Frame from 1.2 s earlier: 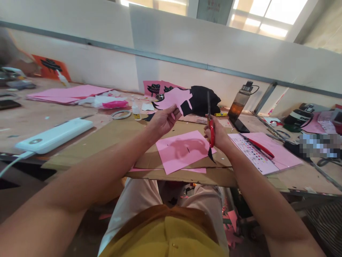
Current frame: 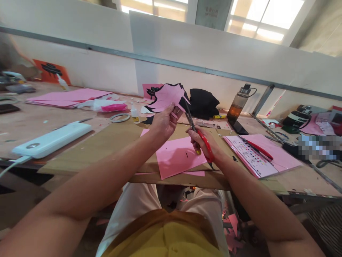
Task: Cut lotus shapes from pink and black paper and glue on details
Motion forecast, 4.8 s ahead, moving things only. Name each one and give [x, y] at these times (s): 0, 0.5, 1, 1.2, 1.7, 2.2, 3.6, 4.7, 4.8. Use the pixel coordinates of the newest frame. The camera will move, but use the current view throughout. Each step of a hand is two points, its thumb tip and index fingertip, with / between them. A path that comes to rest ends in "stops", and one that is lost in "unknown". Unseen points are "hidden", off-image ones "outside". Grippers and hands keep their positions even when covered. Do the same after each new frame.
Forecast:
left hand: [174, 103]/[172, 101] [175, 105]/[174, 104] [175, 106]/[175, 100] [175, 105]/[174, 102] [175, 105]/[173, 104] [175, 106]/[173, 105] [177, 106]/[175, 105] [177, 107]/[177, 107] [178, 107]/[178, 107]

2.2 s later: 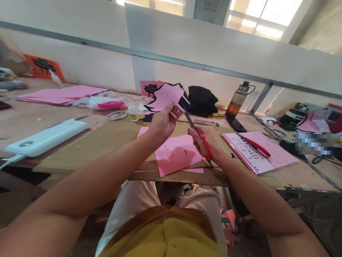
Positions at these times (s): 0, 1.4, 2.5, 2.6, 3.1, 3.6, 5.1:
pink lotus cutout layered on black paper: [168, 96] [170, 96] [172, 96] [173, 97] [172, 97] [173, 98] [178, 101]
left hand: [173, 103]/[172, 102] [175, 103]/[174, 102] [176, 104]/[175, 104] [177, 104]/[177, 104] [178, 105]/[176, 104] [178, 106]/[178, 105] [181, 109]/[185, 108]

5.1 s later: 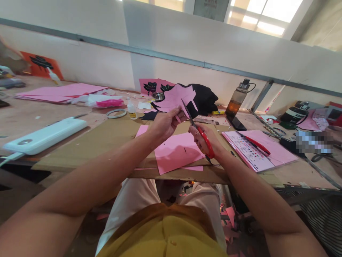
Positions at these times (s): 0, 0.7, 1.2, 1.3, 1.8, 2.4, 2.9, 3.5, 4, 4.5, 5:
pink lotus cutout layered on black paper: [177, 99] [177, 100] [168, 107] [167, 110] [171, 108] [173, 108] [173, 108] [174, 107] [175, 110] [174, 108] [178, 111]
red-handled scissors: [197, 128] [197, 127] [196, 132] [195, 135] [197, 128] [197, 128] [197, 128] [199, 127] stops
left hand: [181, 107]/[184, 106] [182, 105]/[184, 104] [157, 84]/[169, 101] [164, 90]/[170, 103] [174, 99]/[174, 101] [178, 102]/[175, 101] [178, 103]/[174, 101] [177, 106]/[172, 103] [180, 108]/[177, 104] [179, 107]/[176, 103] [183, 109]/[179, 104]
right hand: [185, 126]/[191, 134] [187, 126]/[192, 134] [186, 133]/[193, 139] [184, 136]/[193, 140] [187, 128]/[191, 137] [189, 127]/[192, 138] [188, 127]/[191, 136] [190, 125]/[192, 133] [189, 126]/[192, 133] [191, 133]/[189, 130] [191, 130]/[193, 133]

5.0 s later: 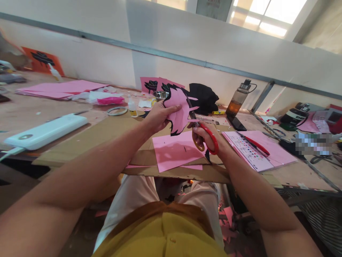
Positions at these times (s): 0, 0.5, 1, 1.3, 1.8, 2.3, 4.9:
pink lotus cutout layered on black paper: [178, 109] [178, 109] [178, 109] [178, 109] [179, 109] [180, 111] [179, 122]
left hand: [184, 108]/[180, 103] [184, 106]/[179, 102] [184, 107]/[179, 101] [184, 107]/[180, 103] [184, 107]/[180, 103] [186, 109]/[181, 105] [184, 113]/[179, 112]
right hand: [191, 129]/[193, 132] [191, 129]/[194, 131] [191, 130]/[193, 131] [191, 130]/[194, 131] [190, 129]/[195, 132] [190, 128]/[195, 132] [193, 135]/[196, 139]

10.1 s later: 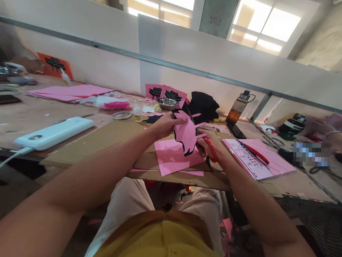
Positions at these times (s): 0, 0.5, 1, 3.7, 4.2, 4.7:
pink lotus cutout layered on black paper: [185, 131] [185, 130] [184, 130] [197, 132] [197, 131] [197, 128]

